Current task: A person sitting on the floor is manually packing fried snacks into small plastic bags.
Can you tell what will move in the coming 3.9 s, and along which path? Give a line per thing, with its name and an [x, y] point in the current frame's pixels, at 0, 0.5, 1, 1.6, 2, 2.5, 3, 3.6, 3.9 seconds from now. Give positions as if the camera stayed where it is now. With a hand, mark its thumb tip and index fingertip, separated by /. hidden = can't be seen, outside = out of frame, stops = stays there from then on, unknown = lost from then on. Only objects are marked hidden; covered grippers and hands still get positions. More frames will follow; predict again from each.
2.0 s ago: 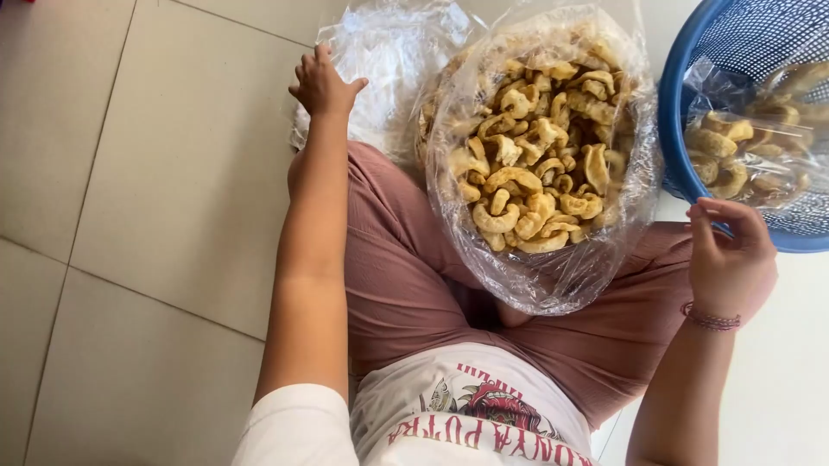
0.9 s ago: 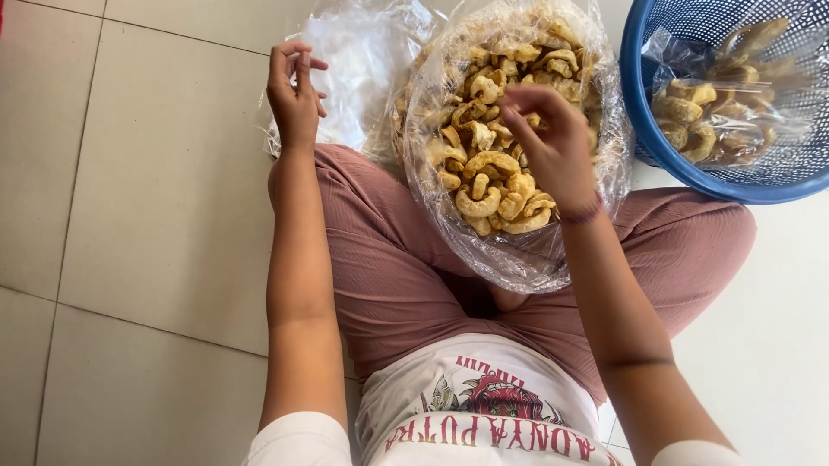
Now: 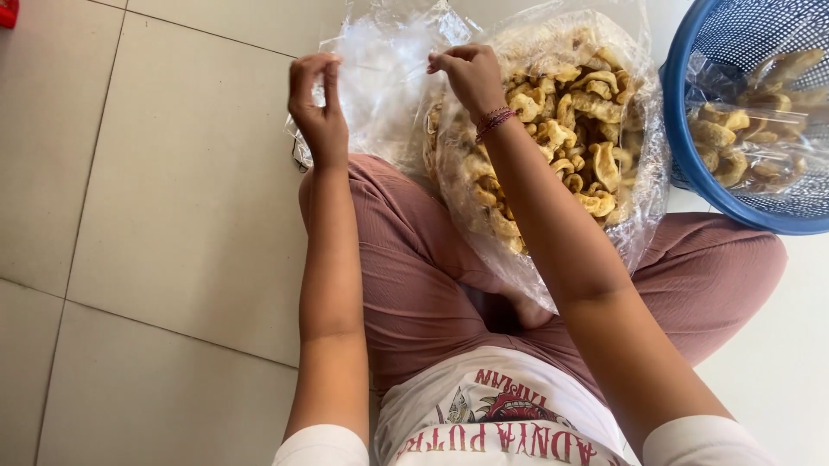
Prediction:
small clear plastic bag: [382, 71] [368, 53] [532, 165] [565, 333] [556, 334] [555, 335] [555, 358] [553, 352] [558, 352]
left hand: [336, 63]/[340, 62] [295, 92]/[290, 79] [485, 187]/[473, 175] [569, 304]/[578, 282] [569, 311]/[557, 306] [568, 310]/[546, 307] [568, 305]/[577, 297] [571, 326]/[549, 314] [579, 328]/[552, 314]
right hand: [432, 55]/[429, 65] [403, 69]/[426, 52] [579, 179]/[584, 164] [593, 304]/[601, 280] [585, 317]/[595, 305] [585, 315]/[596, 313] [590, 309]/[601, 309] [580, 332]/[591, 314] [585, 326]/[597, 318]

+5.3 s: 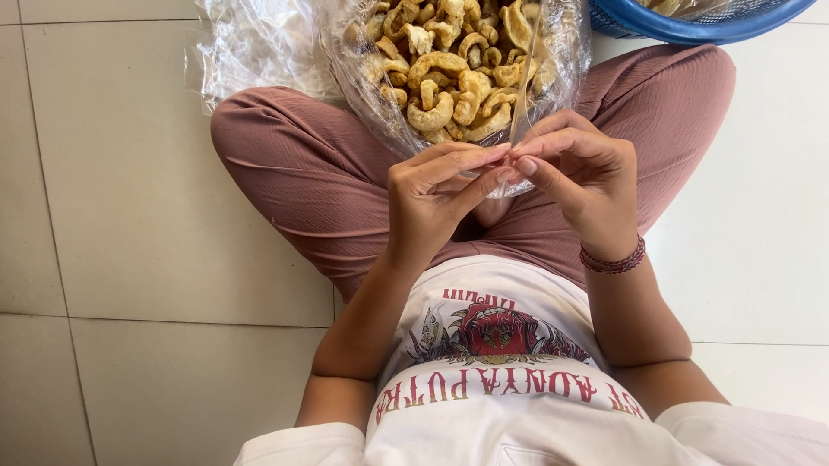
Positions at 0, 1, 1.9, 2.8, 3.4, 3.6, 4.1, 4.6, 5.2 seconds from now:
small clear plastic bag: [521, 116] [487, 149] [487, 156] [483, 159] [483, 143] [490, 163] [483, 209] [500, 217] [491, 245]
left hand: [509, 171]/[506, 150] [495, 167]/[489, 153] [490, 170]/[497, 168] [489, 176]/[494, 170] [504, 166]/[495, 142] [507, 166]/[492, 126] [502, 199]/[509, 171] [519, 213]/[502, 204] [522, 225]/[505, 212]
right hand: [516, 158]/[517, 151] [493, 175]/[504, 153] [509, 182]/[519, 170] [506, 187]/[516, 176] [511, 174]/[508, 164] [519, 171]/[513, 162] [529, 190]/[528, 167] [531, 193]/[531, 176] [545, 208]/[532, 199]

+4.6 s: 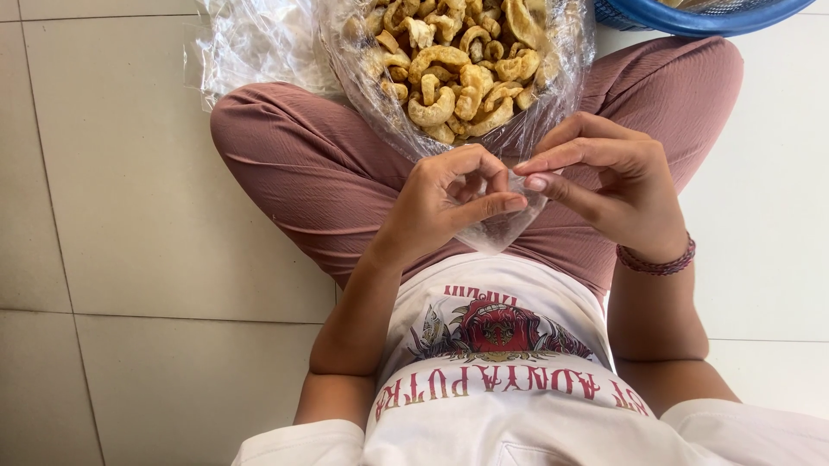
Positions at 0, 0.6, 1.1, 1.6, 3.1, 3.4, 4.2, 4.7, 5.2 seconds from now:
small clear plastic bag: [499, 214] [490, 242] [499, 217] [499, 212] [498, 208] [497, 223] [480, 231] [450, 94] [486, 89]
left hand: [518, 209]/[501, 200] [521, 221]/[504, 208] [520, 225]/[503, 210] [506, 200]/[500, 185] [517, 197]/[512, 173] [522, 200]/[513, 183] [520, 197]/[514, 173] [501, 158]/[485, 137] [487, 156]/[485, 146]
right hand: [531, 189]/[530, 172] [545, 204]/[532, 194] [540, 223]/[522, 201] [551, 191]/[528, 186] [550, 192]/[540, 175] [540, 195]/[529, 180] [550, 203]/[539, 187] [508, 158]/[513, 140] [503, 167]/[508, 146]

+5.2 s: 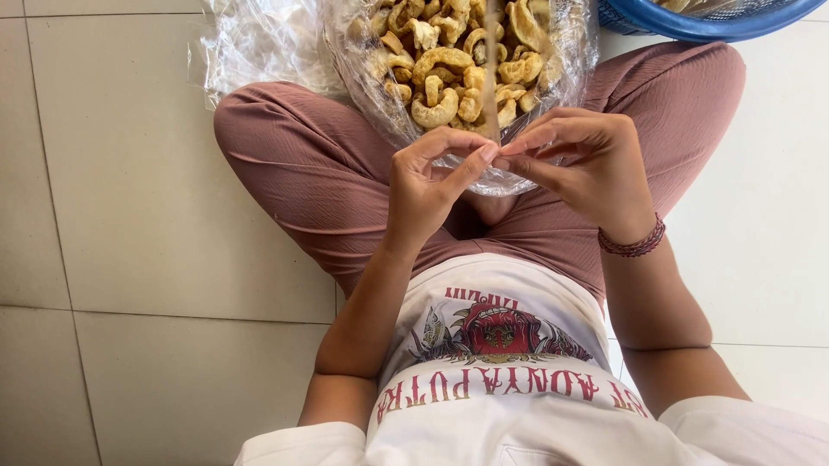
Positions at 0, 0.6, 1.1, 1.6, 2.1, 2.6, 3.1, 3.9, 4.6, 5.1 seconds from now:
small clear plastic bag: [490, 91] [449, 110] [489, 130] [459, 180] [390, 151] [378, 136] [374, 131] [425, 142] [434, 165] [449, 185]
long curved fried snack: [499, 118] [499, 118] [499, 118] [499, 118] [499, 118] [499, 118] [491, 126] [421, 156] [396, 181] [397, 200]
left hand: [490, 157]/[488, 148] [499, 159]/[494, 161] [530, 191]/[526, 197] [489, 215]/[457, 117] [371, 132]/[370, 90] [358, 121]/[374, 77] [347, 118]/[365, 73] [412, 130]/[402, 67] [444, 189]/[435, 98] [466, 218]/[453, 115]
right hand: [506, 169]/[511, 148] [515, 147]/[484, 136] [491, 163]/[497, 141] [467, 191]/[461, 200] [479, 176]/[467, 165] [508, 118]/[502, 104] [521, 133]/[511, 115] [469, 182]/[488, 153] [474, 187]/[488, 164] [499, 214]/[507, 191]

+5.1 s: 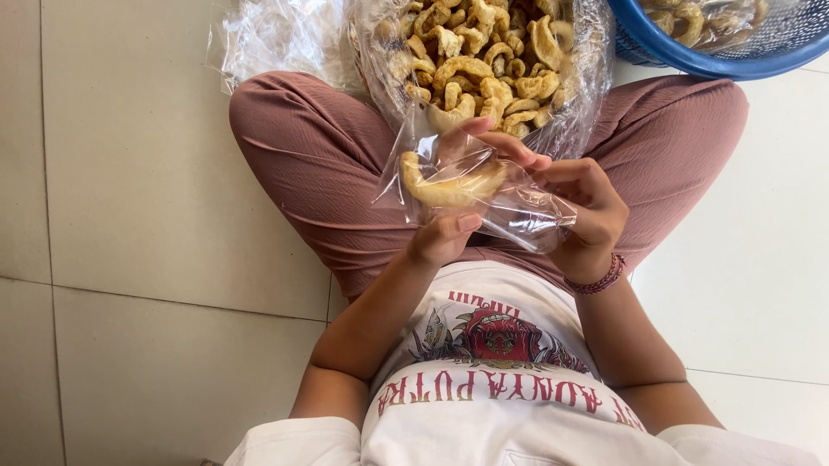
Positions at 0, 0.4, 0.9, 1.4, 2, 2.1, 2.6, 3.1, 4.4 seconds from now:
small clear plastic bag: [469, 185] [434, 166] [326, 175] [352, 148] [359, 143] [358, 143] [369, 142] [385, 139] [424, 148]
long curved fried snack: [448, 189] [412, 161] [295, 169] [328, 146] [338, 140] [337, 140] [347, 137] [358, 131] [394, 135]
C-shaped fried snack: [451, 114] [451, 114] [451, 114] [459, 107] [531, 41] [521, 40] stops
left hand: [483, 219]/[484, 115] [418, 153]/[435, 86] [274, 179]/[262, 79] [298, 144]/[309, 59] [308, 135]/[322, 58] [309, 135]/[322, 59] [325, 131]/[334, 57] [339, 130]/[346, 50] [400, 132]/[388, 32]
right hand: [514, 219]/[524, 197] [502, 198]/[474, 201] [498, 110]/[498, 97] [478, 133]/[483, 118] [538, 74]/[553, 68] [509, 100]/[514, 99] [488, 131]/[493, 128] [482, 136]/[481, 127] [521, 188]/[539, 165]

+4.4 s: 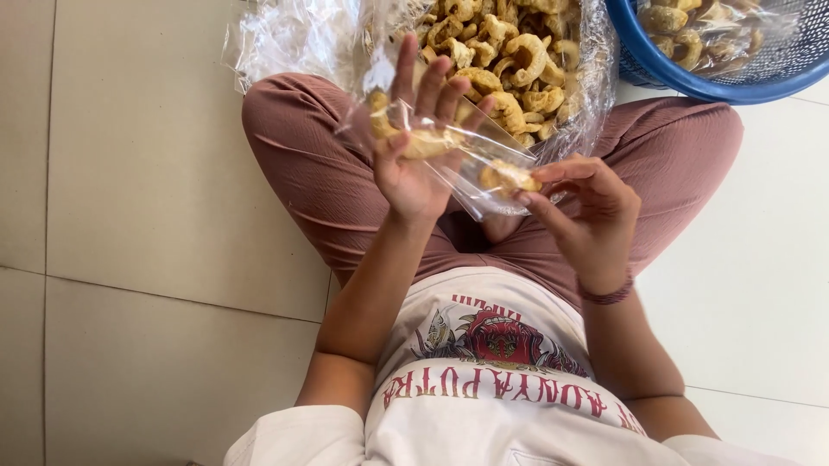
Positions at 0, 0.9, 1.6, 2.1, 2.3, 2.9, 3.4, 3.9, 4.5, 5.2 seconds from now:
small clear plastic bag: [434, 153] [461, 175] [492, 192] [490, 188] [528, 146] [517, 141] [569, 125] [734, 31] [696, 69] [716, 34]
long curved fried snack: [409, 137] [432, 177] [444, 191] [440, 181] [480, 148] [481, 144] [536, 142] [702, 53] [669, 80] [695, 49]
short golden fried snack: [509, 179] [526, 180] [499, 184] [474, 171] [506, 138] [505, 130] [547, 120] hidden hidden hidden
left hand: [413, 136]/[407, 41] [451, 198]/[444, 83] [490, 212]/[492, 106] [504, 208]/[501, 109] [501, 159]/[495, 136] [501, 155]/[486, 134] [508, 162]/[500, 140] [408, 143]/[419, 133] [399, 146]/[407, 137] [323, 55]/[285, 40]
right hand: [525, 196]/[544, 175] [544, 216]/[577, 206] [531, 216]/[560, 195] [502, 225]/[516, 198] [521, 193]/[533, 181] [584, 188]/[632, 124] [598, 129]/[642, 79] [757, 40]/outside [711, 80]/[778, 28] [601, 102]/[609, 98]

